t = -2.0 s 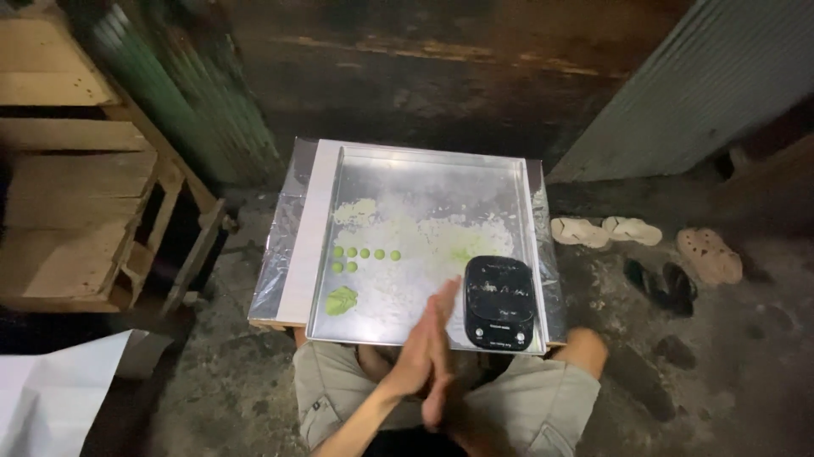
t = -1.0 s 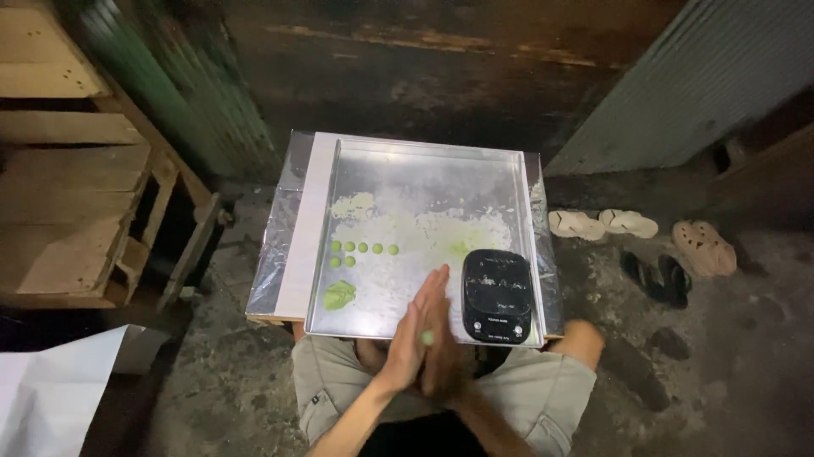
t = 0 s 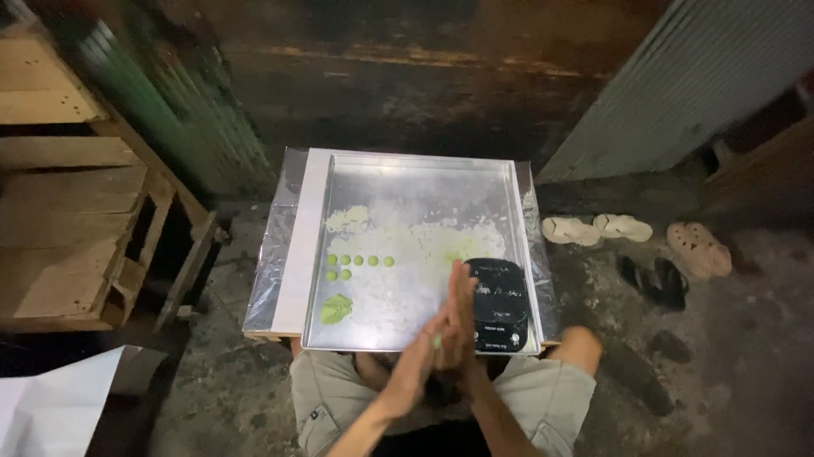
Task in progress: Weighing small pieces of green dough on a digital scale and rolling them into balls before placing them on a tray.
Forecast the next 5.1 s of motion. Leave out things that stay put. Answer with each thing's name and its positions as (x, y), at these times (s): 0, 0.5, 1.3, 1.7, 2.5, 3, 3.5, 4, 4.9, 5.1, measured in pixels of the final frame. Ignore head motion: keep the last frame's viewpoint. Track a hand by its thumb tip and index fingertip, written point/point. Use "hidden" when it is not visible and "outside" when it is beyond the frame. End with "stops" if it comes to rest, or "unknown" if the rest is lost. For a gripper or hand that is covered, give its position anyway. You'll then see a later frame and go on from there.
small green dough ball: (436, 341) (438, 348) (440, 359) (450, 356) (433, 348) hidden hidden hidden hidden hidden
left hand: (427, 335)/(453, 308) (421, 328)/(440, 288) (420, 332)/(447, 306) (442, 350)/(458, 319) (416, 338)/(446, 319) (400, 316)/(429, 295) (426, 336)/(447, 320) (405, 314)/(432, 287) (435, 347)/(460, 328) (407, 323)/(431, 294)
right hand: (434, 335)/(442, 291) (422, 376)/(416, 325) (435, 349)/(450, 299) (464, 338)/(467, 288) (447, 342)/(449, 287) (406, 366)/(396, 319) (434, 322)/(435, 275) (433, 335)/(442, 285) (445, 334)/(451, 284) (438, 338)/(444, 292)

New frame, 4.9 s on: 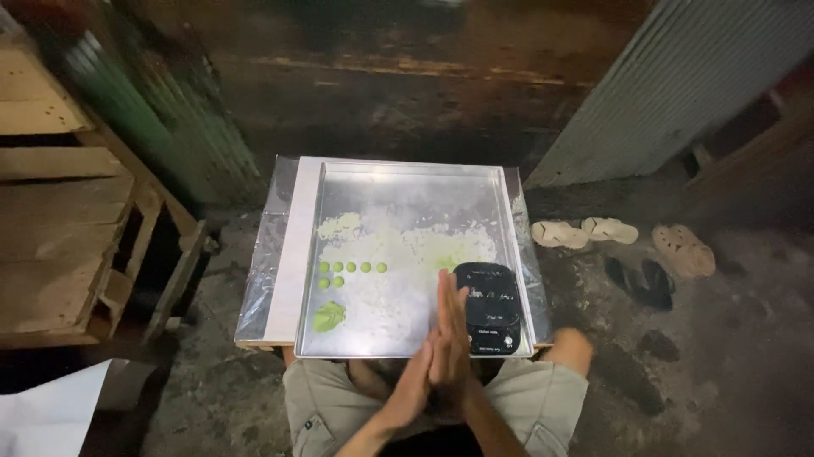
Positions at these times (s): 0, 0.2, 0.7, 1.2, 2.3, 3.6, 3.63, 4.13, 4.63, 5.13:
left hand: (427, 344)/(452, 325) (399, 321)/(423, 291) (427, 332)/(448, 311) (395, 319)/(421, 290) (397, 305)/(422, 278) (421, 336)/(442, 319) (422, 337)/(444, 320) (410, 325)/(426, 293) (427, 335)/(455, 328) (401, 315)/(434, 288)

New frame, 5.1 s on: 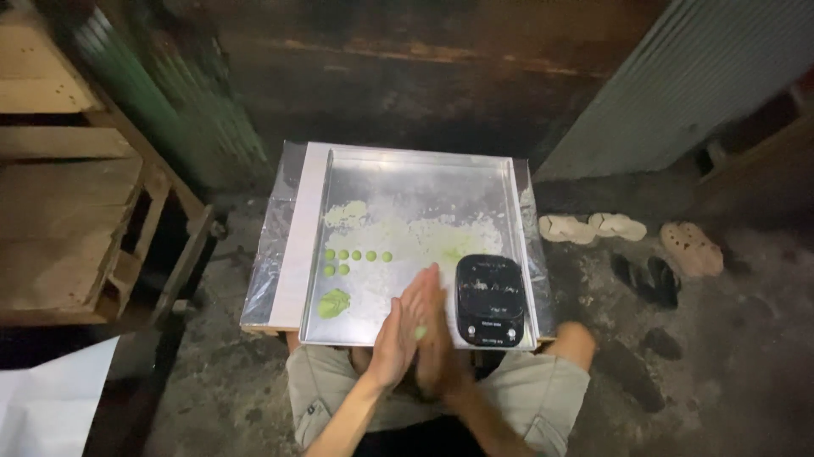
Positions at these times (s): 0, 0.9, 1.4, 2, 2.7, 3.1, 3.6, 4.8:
small green dough ball: (420, 333) (430, 346) (428, 325) (434, 342) (428, 339) (431, 343) hidden hidden
left hand: (405, 302)/(438, 275) (438, 346)/(435, 292) (414, 311)/(443, 277) (427, 313)/(446, 281) (421, 313)/(449, 280) (423, 317)/(446, 299) (426, 324)/(451, 307) (420, 312)/(441, 290)
right hand: (436, 319)/(435, 273) (434, 317)/(441, 273) (433, 324)/(435, 277) (444, 320)/(448, 269) (428, 320)/(437, 279) (437, 368)/(433, 290) (433, 321)/(441, 274) (442, 315)/(439, 272)

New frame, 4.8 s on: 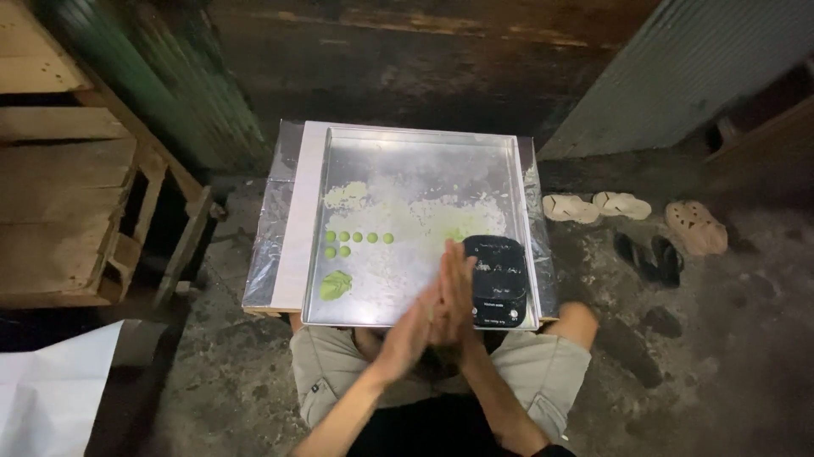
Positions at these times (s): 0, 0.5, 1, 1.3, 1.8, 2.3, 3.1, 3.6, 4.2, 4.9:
left hand: (420, 298)/(441, 276) (421, 301)/(434, 258) (445, 323)/(449, 273) (425, 298)/(443, 262) (428, 311)/(454, 292) (411, 292)/(437, 262) (417, 305)/(429, 262) (439, 313)/(440, 272) (426, 310)/(425, 263) (415, 293)/(444, 262)
right hand: (442, 302)/(439, 258) (438, 303)/(437, 253) (447, 297)/(454, 245) (442, 307)/(448, 259) (445, 316)/(447, 262) (447, 296)/(450, 249) (423, 317)/(422, 277) (442, 298)/(448, 249) (441, 305)/(438, 261) (429, 324)/(439, 270)

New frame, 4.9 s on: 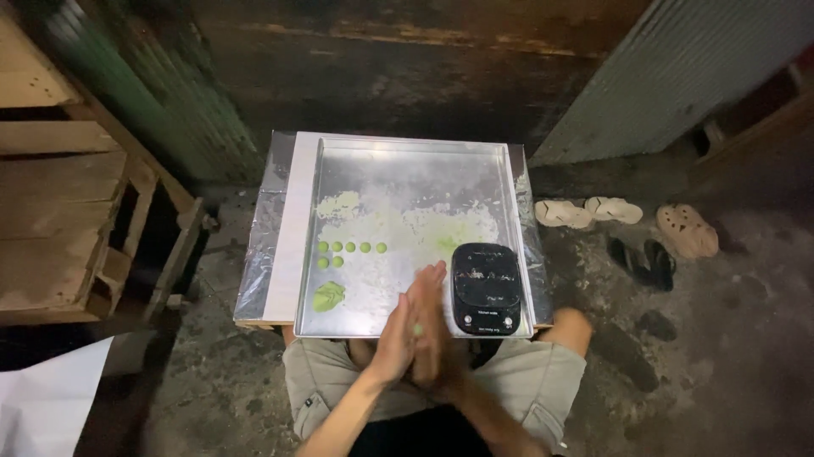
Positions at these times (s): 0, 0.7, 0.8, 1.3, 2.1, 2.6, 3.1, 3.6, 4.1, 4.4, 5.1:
left hand: (410, 299)/(438, 267) (408, 305)/(435, 278) (417, 313)/(425, 271) (425, 315)/(451, 292) (417, 308)/(439, 277) (416, 320)/(423, 266) (425, 315)/(446, 280) (402, 302)/(427, 278) (407, 303)/(426, 267) (405, 304)/(430, 272) (404, 307)/(433, 281)
right hand: (425, 330)/(434, 275) (433, 317)/(435, 265) (435, 316)/(436, 265) (431, 318)/(435, 265) (433, 318)/(434, 267) (439, 315)/(441, 268) (443, 316)/(441, 265) (424, 326)/(425, 274) (434, 342)/(429, 276) (414, 332)/(414, 287) (412, 317)/(420, 276)

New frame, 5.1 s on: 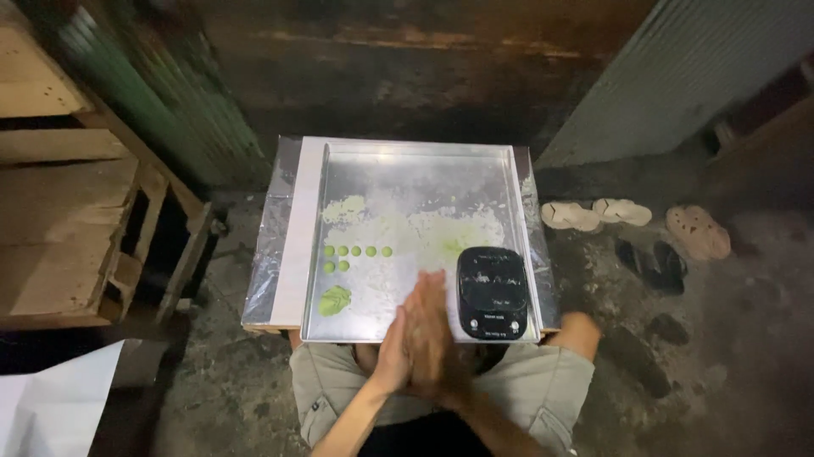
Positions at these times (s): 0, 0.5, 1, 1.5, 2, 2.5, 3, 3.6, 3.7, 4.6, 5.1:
left hand: (408, 311)/(436, 284) (430, 328)/(459, 312) (424, 321)/(453, 309) (414, 311)/(440, 275) (414, 286)/(444, 274) (409, 307)/(442, 280) (432, 327)/(460, 312) (419, 318)/(443, 294) (405, 306)/(428, 275) (429, 319)/(454, 288) (421, 323)/(434, 280)
right hand: (416, 321)/(423, 279) (431, 365)/(417, 299) (430, 321)/(434, 275) (423, 329)/(428, 285) (423, 343)/(411, 289) (423, 313)/(419, 295) (431, 363)/(415, 300) (436, 323)/(434, 270) (424, 343)/(422, 285) (436, 327)/(431, 278) (428, 334)/(434, 287)

